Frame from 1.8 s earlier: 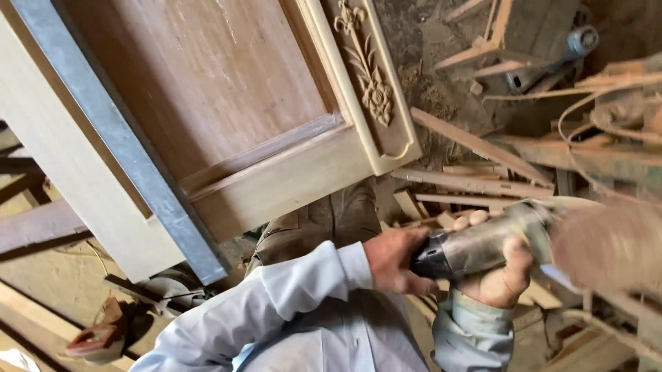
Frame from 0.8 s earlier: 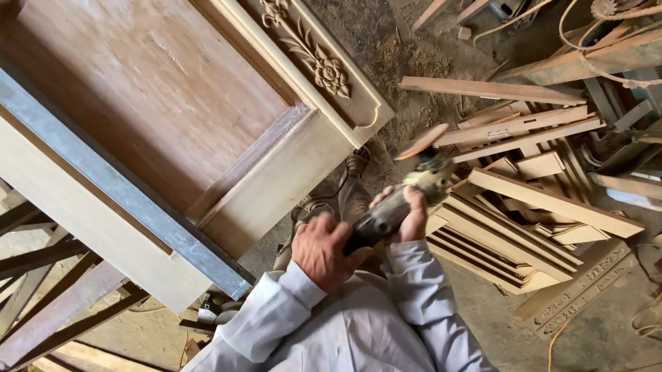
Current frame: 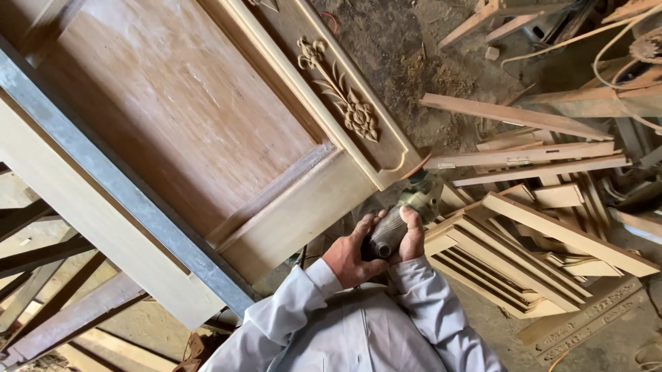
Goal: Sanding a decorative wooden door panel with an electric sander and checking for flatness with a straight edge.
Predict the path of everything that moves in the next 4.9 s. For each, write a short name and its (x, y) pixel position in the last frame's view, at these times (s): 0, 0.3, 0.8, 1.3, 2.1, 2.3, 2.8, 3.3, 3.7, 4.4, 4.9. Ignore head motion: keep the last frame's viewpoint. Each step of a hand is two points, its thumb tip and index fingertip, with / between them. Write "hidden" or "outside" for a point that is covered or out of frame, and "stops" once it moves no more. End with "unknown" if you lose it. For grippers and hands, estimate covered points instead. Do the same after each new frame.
angle grinder with sanding disc: (399, 220) (401, 219) (388, 219) (389, 219) (369, 233) (365, 238) (369, 239) (380, 234) (388, 228) (359, 246) (365, 246)
left hand: (388, 266)/(375, 212) (386, 267)/(375, 212) (376, 266)/(367, 224) (392, 128)/(393, 90) (401, 122)/(389, 97) (394, 124)/(387, 96) stops
right hand: (400, 209)/(387, 212) (401, 211)/(387, 213) (391, 207)/(376, 213) (395, 204)/(381, 207) (369, 222)/(362, 220) (364, 228)/(357, 225) (369, 230)/(363, 228) (382, 223)/(372, 223) (393, 217)/(384, 215) (364, 237)/(353, 236) (367, 238)/(360, 234)

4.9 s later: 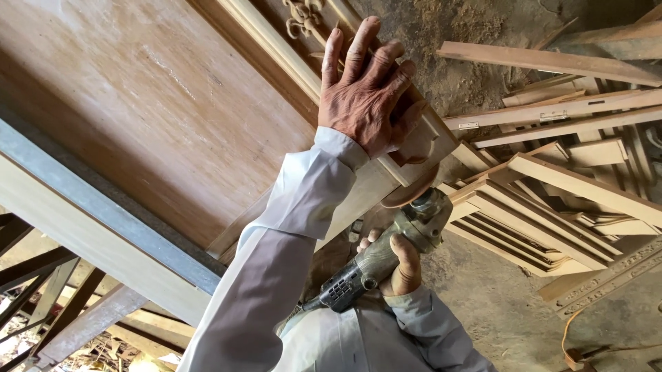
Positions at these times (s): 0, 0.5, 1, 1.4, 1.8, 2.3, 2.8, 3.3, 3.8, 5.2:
angle grinder with sanding disc: (391, 246) (400, 238) (419, 222) (410, 210) (409, 208) (408, 202) (410, 205) (408, 219) (378, 237) (399, 238)
left hand: (426, 103)/(413, 65) (426, 105)/(412, 65) (427, 102)/(412, 65) (425, 108)/(415, 64) (413, 94)/(414, 61) (443, 94)/(418, 63) (440, 98)/(419, 60) (438, 101)/(414, 66) (433, 105)/(412, 64) (427, 104)/(410, 66)
right hand: (393, 238)/(384, 231) (400, 231)/(390, 225) (421, 212)/(410, 211) (413, 198)/(403, 199) (410, 196)/(403, 194) (410, 191)/(401, 187) (411, 195)/(400, 188) (406, 214)/(402, 203) (378, 231)/(366, 233) (401, 231)/(391, 226)

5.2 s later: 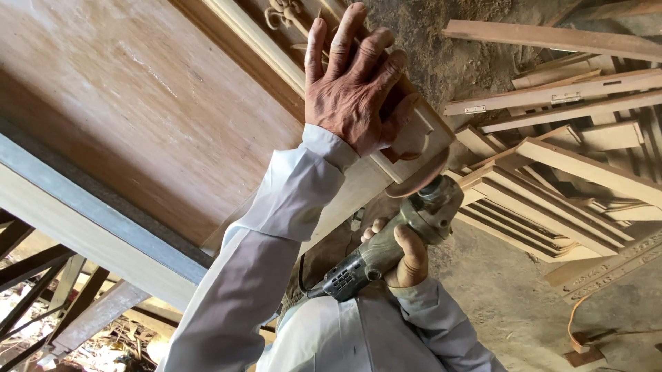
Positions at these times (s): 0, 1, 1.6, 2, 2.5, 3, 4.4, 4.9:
angle grinder with sanding disc: (395, 236) (397, 212) (394, 204) (394, 208) (381, 225) (389, 222) (400, 226) (410, 207)
left hand: (420, 99)/(401, 57) (417, 95)/(405, 52) (427, 90)/(406, 53) (425, 90)/(405, 54) (423, 90)/(403, 53) (409, 90)/(398, 48) (415, 95)/(404, 56) (416, 91)/(400, 55)
right hand: (397, 228)/(387, 223) (399, 202)/(391, 200) (394, 191)/(385, 190) (395, 196)/(388, 199) (383, 215)/(377, 206) (394, 209)/(380, 212) (401, 219)/(392, 207) (415, 195)/(405, 194)

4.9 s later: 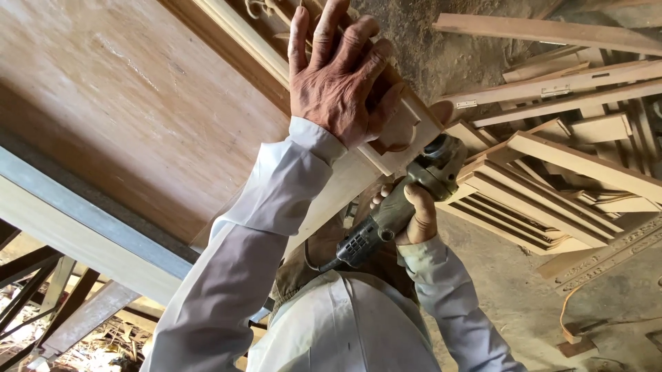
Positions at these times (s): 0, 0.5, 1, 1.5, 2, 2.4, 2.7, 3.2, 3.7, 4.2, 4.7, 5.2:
angle grinder with sanding disc: (401, 200) (402, 200) (403, 210) (378, 233) (382, 235) (393, 228) (402, 218) (395, 207) (376, 219) (366, 229) (380, 215) (397, 207)
left hand: (404, 82)/(388, 45) (406, 84)/(391, 45) (403, 87)/(390, 46) (404, 91)/(393, 39) (395, 103)/(400, 40) (400, 89)/(394, 40) (400, 89)/(389, 44) (401, 92)/(394, 45) (401, 82)/(382, 44) (403, 81)/(392, 37) (402, 80)/(389, 45) (410, 80)/(387, 46)
right hand: (406, 188)/(396, 188) (406, 190)/(394, 185) (403, 203)/(394, 195) (380, 224)/(371, 217) (382, 227)/(374, 220) (394, 219)/(387, 210) (406, 208)/(395, 198) (397, 197)/(382, 192) (376, 212)/(375, 194) (364, 221)/(355, 217) (379, 204)/(370, 199) (400, 197)/(386, 178)

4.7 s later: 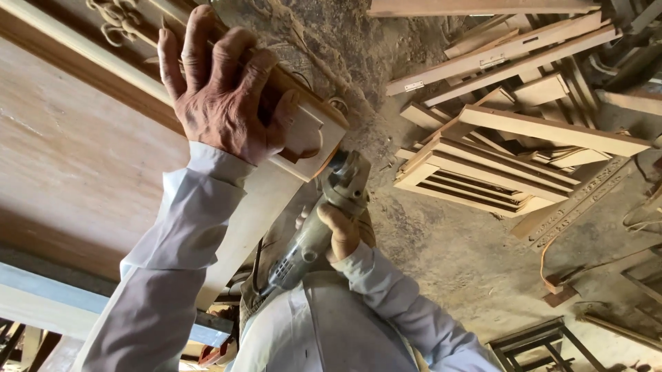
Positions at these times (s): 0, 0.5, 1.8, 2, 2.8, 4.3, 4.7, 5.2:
angle grinder with sanding disc: (323, 219) (334, 211) (313, 221) (315, 217) (334, 197) (324, 218) (330, 199) (317, 210)
right hand: (318, 209)/(311, 204) (331, 201)/(321, 183) (308, 211)/(308, 188) (311, 206)/(304, 203) (332, 183)/(324, 171) (317, 208)/(306, 202) (327, 185)/(319, 187) (314, 200)/(323, 182)

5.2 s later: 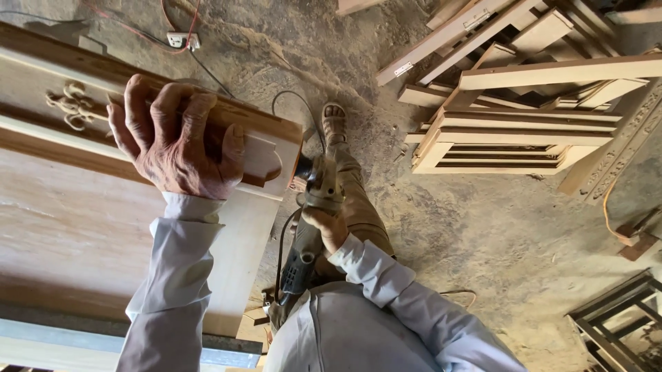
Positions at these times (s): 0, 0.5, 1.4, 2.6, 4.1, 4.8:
angle grinder with sanding disc: (310, 221) (321, 197) (320, 216) (329, 203) (324, 217) (315, 242)
right hand: (306, 212)/(310, 193) (310, 190)/(308, 185) (307, 215)/(308, 205) (314, 202)/(313, 169) (312, 217)/(308, 190) (301, 245)/(299, 234)

